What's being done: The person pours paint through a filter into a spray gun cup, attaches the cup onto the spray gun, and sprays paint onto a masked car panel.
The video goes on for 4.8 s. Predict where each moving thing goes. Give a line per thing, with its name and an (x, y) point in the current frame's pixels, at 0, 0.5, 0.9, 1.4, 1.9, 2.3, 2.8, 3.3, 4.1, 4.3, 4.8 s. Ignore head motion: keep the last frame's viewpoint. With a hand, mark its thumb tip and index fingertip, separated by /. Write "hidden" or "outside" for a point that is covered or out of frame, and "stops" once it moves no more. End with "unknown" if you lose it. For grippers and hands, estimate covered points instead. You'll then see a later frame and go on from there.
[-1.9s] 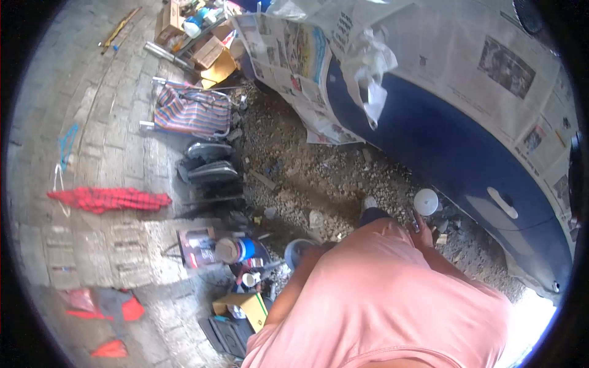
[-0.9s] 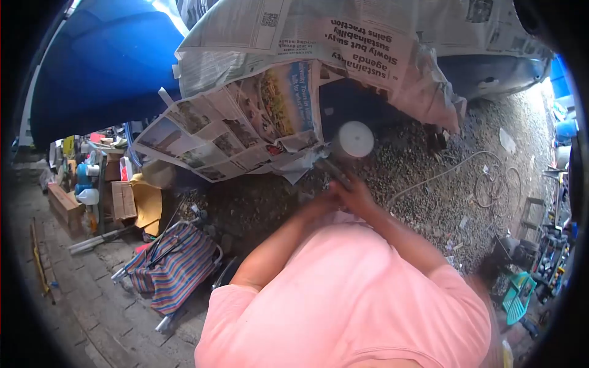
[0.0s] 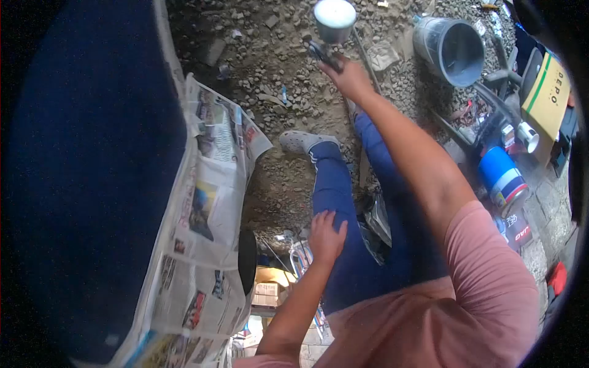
metal spray gun with paint cup: (330, 37) (304, 40) (307, 40) (361, 43) (523, 134) (524, 133) (515, 117) hidden hidden hidden hidden
left hand: (346, 223)/(332, 212) (338, 223)/(330, 215) (344, 222)/(335, 214) (359, 235)/(336, 221) (354, 298)/(330, 277) (294, 292)/(291, 276) (285, 288)/(281, 273) outside/(320, 363) outside outside outside
right hand: (318, 66)/(331, 56) (295, 54)/(307, 47) (300, 56)/(312, 45) (354, 90)/(364, 70) (473, 236)/(488, 163) (465, 217)/(484, 154) (463, 191)/(481, 138) outside outside unknown

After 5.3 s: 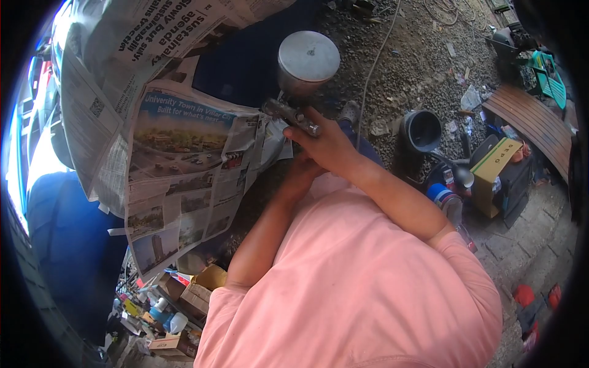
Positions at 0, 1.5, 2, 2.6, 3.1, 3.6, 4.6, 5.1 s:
metal spray gun with paint cup: (298, 89) (296, 87) (303, 86) (294, 99) (293, 97) (301, 91) (499, 24) hidden
long air hose: (375, 63) (372, 60) (370, 59) (369, 59) (371, 61) (377, 50) outside outside
left hand: (330, 157)/(330, 143) (327, 164)/(327, 146) (329, 162)/(329, 145) (328, 163)/(329, 147) (333, 158)/(330, 138) (338, 155)/(338, 139) (512, 42)/(511, 38) unknown
right hand: (286, 132)/(291, 116) (282, 136)/(286, 121) (285, 133)/(293, 120) (285, 147)/(289, 124) (283, 140)/(289, 119) (291, 138)/(296, 116) (498, 49)/(489, 43) (512, 15)/(508, 10)

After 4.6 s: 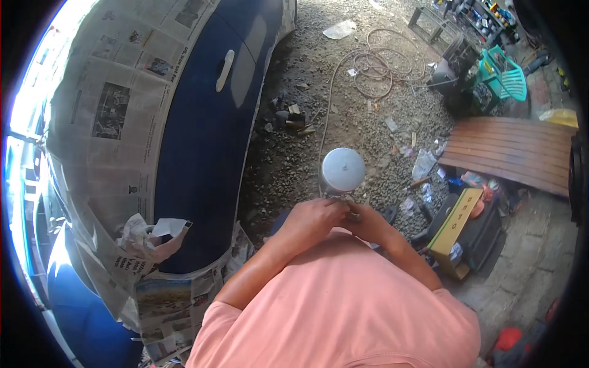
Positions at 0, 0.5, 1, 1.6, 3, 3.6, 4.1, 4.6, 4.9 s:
metal spray gun with paint cup: (341, 184) (386, 96) (311, 33) (276, 37) (277, 47) (281, 52) (281, 46) (284, 26) (281, 12)
long air hose: (332, 83) (332, 83) (330, 29) (340, 33) (331, 45) (333, 48) (333, 45) (314, 30) (338, 45)
left hand: (342, 216)/(346, 207) (383, 121)/(389, 109) (312, 76)/(312, 73) (282, 67)/(283, 67) (281, 74)/(284, 75) (282, 76)/(285, 78) (283, 74)/(284, 73) (288, 67)/(289, 66) (302, 43)/(303, 41)
right hand: (335, 222)/(336, 209) (381, 127)/(381, 117) (303, 46)/(306, 40) (267, 47)/(271, 44) (269, 55)/(273, 58) (271, 58)/(277, 63) (272, 52)/(275, 56) (278, 30)/(278, 37) (279, 17)/(281, 22)

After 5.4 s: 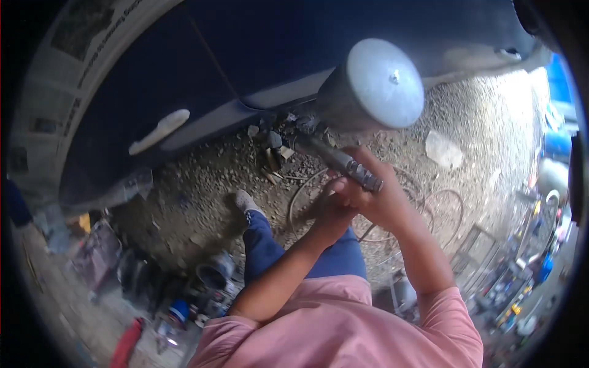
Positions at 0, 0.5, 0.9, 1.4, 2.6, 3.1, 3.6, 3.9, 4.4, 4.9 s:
metal spray gun with paint cup: (348, 124) (342, 86) (333, 93) (366, 56) (368, 49) (335, 89) (329, 110) (323, 111) (326, 116) (350, 149)
long air hose: (299, 190) (319, 171) (319, 171) (317, 171) (318, 170) (317, 172) (314, 173) (314, 172) (315, 173) (311, 176)
left hand: (358, 200)/(360, 186) (374, 157)/(370, 144) (377, 156)/(371, 143) (383, 145)/(380, 131) (381, 134)/(379, 119) (369, 150)/(369, 143) (355, 160)/(356, 153) (347, 160)/(347, 154) (349, 166)/(352, 161) (342, 200)/(344, 193)
right hand: (327, 186)/(335, 159) (337, 149)/(336, 110) (333, 153)/(334, 122) (349, 138)/(350, 89) (366, 121)/(350, 70) (330, 148)/(332, 119) (320, 156)/(323, 131) (315, 153)/(318, 130) (318, 152)/(326, 137) (330, 179)/(337, 163)

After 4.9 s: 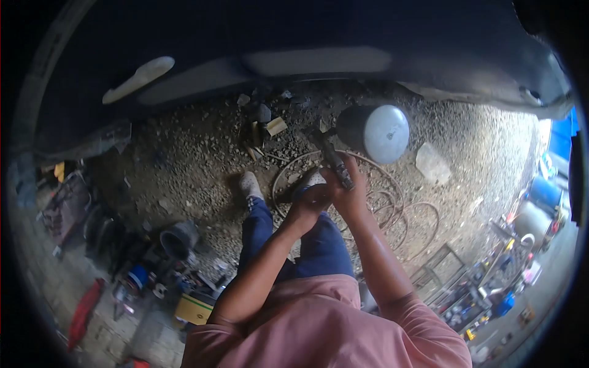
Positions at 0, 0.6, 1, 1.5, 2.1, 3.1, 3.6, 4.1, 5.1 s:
metal spray gun with paint cup: (352, 143) (360, 187) (344, 189) (339, 167) (318, 136) (309, 131) (345, 137) (314, 136) (353, 138)
long air hose: (294, 160) (390, 182) (390, 182) (390, 182) (352, 158) (336, 178) (336, 178) (345, 175) hidden
left hand: (329, 197)/(331, 189) (321, 214)/(337, 215) (324, 213)/(341, 212) (329, 184)/(335, 179) (297, 163)/(293, 160) (283, 165)/(281, 153) (289, 163)/(287, 154) (305, 147)/(305, 144) unknown
right hand: (321, 172)/(334, 155) (330, 197)/(343, 186) (318, 208)/(330, 196) (320, 185)/(330, 174) (297, 143)/(307, 135) (294, 140)/(302, 131) (325, 140)/(334, 137) (299, 148)/(307, 139) (334, 145)/(341, 142)

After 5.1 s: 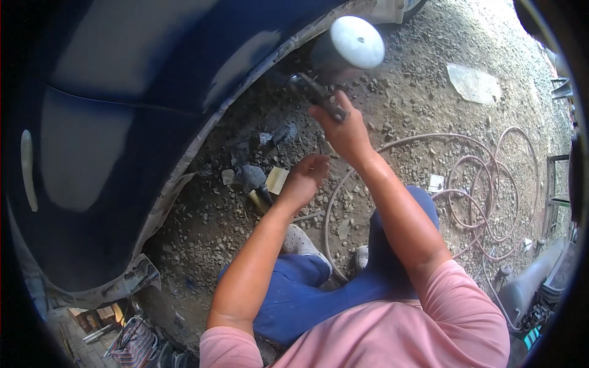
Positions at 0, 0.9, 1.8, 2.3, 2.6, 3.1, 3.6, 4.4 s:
metal spray gun with paint cup: (329, 74) (339, 61) (325, 64) (276, 104) (262, 117) (305, 98) (282, 115) (351, 67)
long air hose: hidden (416, 135) (392, 139) (362, 144) (365, 143) (378, 142) (379, 140) (419, 133)
right hand: (311, 111)/(323, 101) (317, 98)/(328, 92) (298, 106)/(312, 100) (255, 152)/(269, 134) (252, 164)/(266, 146) (281, 141)/(296, 124) (270, 156)/(280, 137) (324, 94)/(335, 88)

